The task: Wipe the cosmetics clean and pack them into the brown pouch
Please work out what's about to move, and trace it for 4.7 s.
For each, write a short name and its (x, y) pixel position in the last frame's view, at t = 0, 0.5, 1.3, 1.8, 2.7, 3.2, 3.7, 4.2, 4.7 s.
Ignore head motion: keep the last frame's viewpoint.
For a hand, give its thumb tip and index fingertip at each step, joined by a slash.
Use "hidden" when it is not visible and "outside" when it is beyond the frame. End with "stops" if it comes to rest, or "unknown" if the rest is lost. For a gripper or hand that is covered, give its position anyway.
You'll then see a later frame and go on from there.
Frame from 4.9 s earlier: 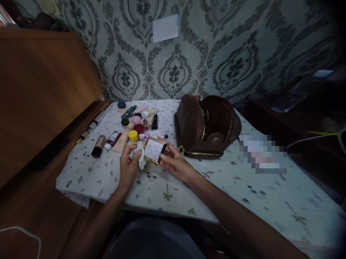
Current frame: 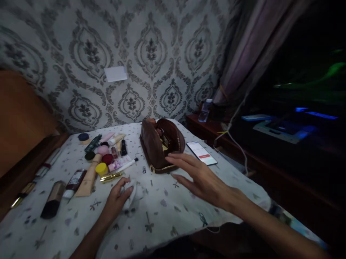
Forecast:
white wipe: (131, 194) (149, 184) (174, 168) (170, 179) hidden hidden (66, 178) (71, 173) (104, 162)
small jar with yellow lid: (102, 170) (102, 170) (102, 170) (102, 170) (102, 170) (102, 170) (102, 170) (102, 170) (113, 177)
right hand: (177, 177)/(166, 163) (160, 156)/(151, 148) (169, 136)/(161, 132) (169, 136)/(166, 137) unknown

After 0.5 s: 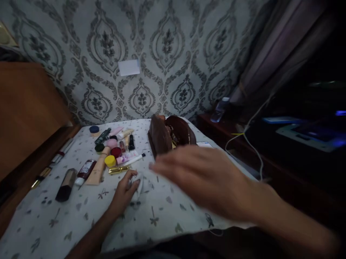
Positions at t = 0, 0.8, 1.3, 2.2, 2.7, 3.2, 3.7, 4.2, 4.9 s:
white wipe: (156, 178) (182, 166) (178, 176) hidden hidden (78, 166) (83, 161) (113, 154) (132, 174)
small jar with yellow lid: (110, 162) (110, 162) (110, 162) (110, 162) (110, 162) (110, 162) (110, 162) (121, 170) (137, 181)
right hand: (169, 152)/(160, 144) (178, 134)/(171, 129) (179, 133)/(176, 134) unknown

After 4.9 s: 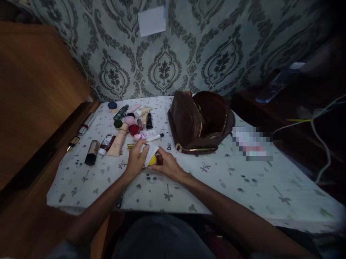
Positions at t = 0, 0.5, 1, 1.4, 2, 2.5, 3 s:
white wipe: (150, 153) (153, 154) (146, 153) (153, 151) (154, 149) (151, 152) (199, 151)
small jar with yellow lid: (154, 160) (159, 151) (155, 152) (158, 149) (159, 147) (157, 151) (227, 106)
left hand: (147, 145)/(149, 146) (151, 149)/(156, 145) (147, 145)/(151, 149) (157, 154)/(155, 140) (157, 154)/(155, 140) (156, 155)/(154, 144) (201, 154)/(201, 138)
right hand: (147, 168)/(149, 152) (152, 159)/(152, 144) (152, 157)/(151, 141) (157, 149)/(152, 145) (158, 147)/(155, 144) (158, 150)/(158, 148) (224, 112)/(231, 100)

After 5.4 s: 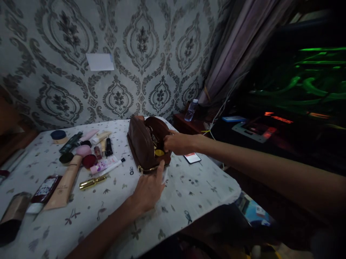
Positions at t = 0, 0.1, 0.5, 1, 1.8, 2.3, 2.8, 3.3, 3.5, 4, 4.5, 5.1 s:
white wipe: (165, 175) (165, 175) (164, 176) (164, 176) (162, 174) (157, 180) hidden hidden hidden hidden (14, 206) (67, 203)
foundation bottle with black cap: (14, 217) (14, 217) (14, 217) (14, 217) (14, 217) (14, 217) (14, 217) (14, 217) (14, 217) (14, 217) (39, 210) (69, 203)
left hand: (162, 181)/(163, 161) (162, 181)/(163, 160) (162, 180)/(163, 160) (160, 182)/(163, 160) (160, 179)/(162, 158) (151, 187)/(158, 170) (122, 212)/(128, 196) (93, 190)/(96, 185) (90, 186)/(89, 174) (90, 184)/(84, 183) (23, 204)/(11, 203) (63, 202)/(68, 197)
right hand: (173, 148)/(168, 153) (174, 150)/(170, 154) (158, 153)/(155, 148) unknown

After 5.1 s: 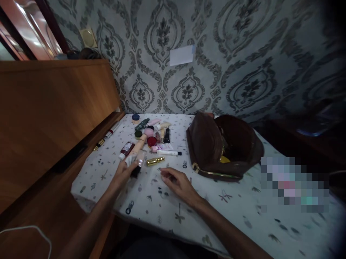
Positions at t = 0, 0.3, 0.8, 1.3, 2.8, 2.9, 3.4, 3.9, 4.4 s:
white wipe: (138, 162) (153, 171) (159, 174) (166, 168) (174, 174) (178, 176) (164, 161) (160, 165) (155, 164)
foundation bottle with black cap: (138, 163) (162, 172) (166, 178) (171, 177) (177, 162) (177, 163) (170, 182) (171, 174) (171, 177)
left hand: (138, 160)/(139, 159) (162, 172)/(161, 163) (161, 176)/(164, 168) (168, 171)/(169, 161) (174, 174)/(176, 164) (178, 178)/(181, 164) (168, 160)/(168, 162) (166, 156)/(171, 158) (161, 156)/(161, 159)
right hand: (162, 177)/(158, 171) (160, 185)/(160, 161) (159, 186)/(160, 166) (164, 181)/(166, 164) (183, 157)/(179, 167) (183, 157)/(178, 169) (163, 184)/(161, 172) (170, 171)/(166, 162) (169, 171)/(164, 165)

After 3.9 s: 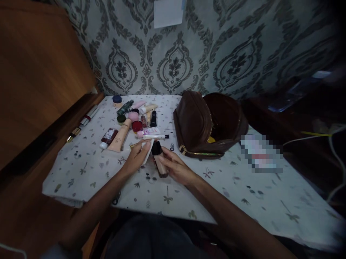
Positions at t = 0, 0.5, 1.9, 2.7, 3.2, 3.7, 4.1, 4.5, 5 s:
white wipe: (146, 152) (142, 150) (157, 153) (157, 154) (170, 167) (169, 166) (164, 161) (159, 174) (152, 174)
foundation bottle with black cap: (159, 160) (159, 163) (163, 158) (164, 158) (164, 153) (165, 152) (168, 148) (170, 148) (182, 155)
left hand: (152, 141)/(158, 142) (147, 142)/(148, 144) (157, 154)/(160, 149) (158, 154)/(158, 152) (168, 167)/(170, 164) (169, 167)/(168, 166) (165, 161)/(165, 159) (169, 161)/(168, 165) (162, 156)/(158, 162)
right hand: (157, 158)/(153, 148) (156, 157)/(151, 151) (162, 147)/(162, 151) (163, 147)/(162, 150) (165, 144)/(162, 150) (165, 144)/(162, 148) (169, 141)/(165, 144) (172, 144)/(169, 141) (185, 160)/(185, 142)

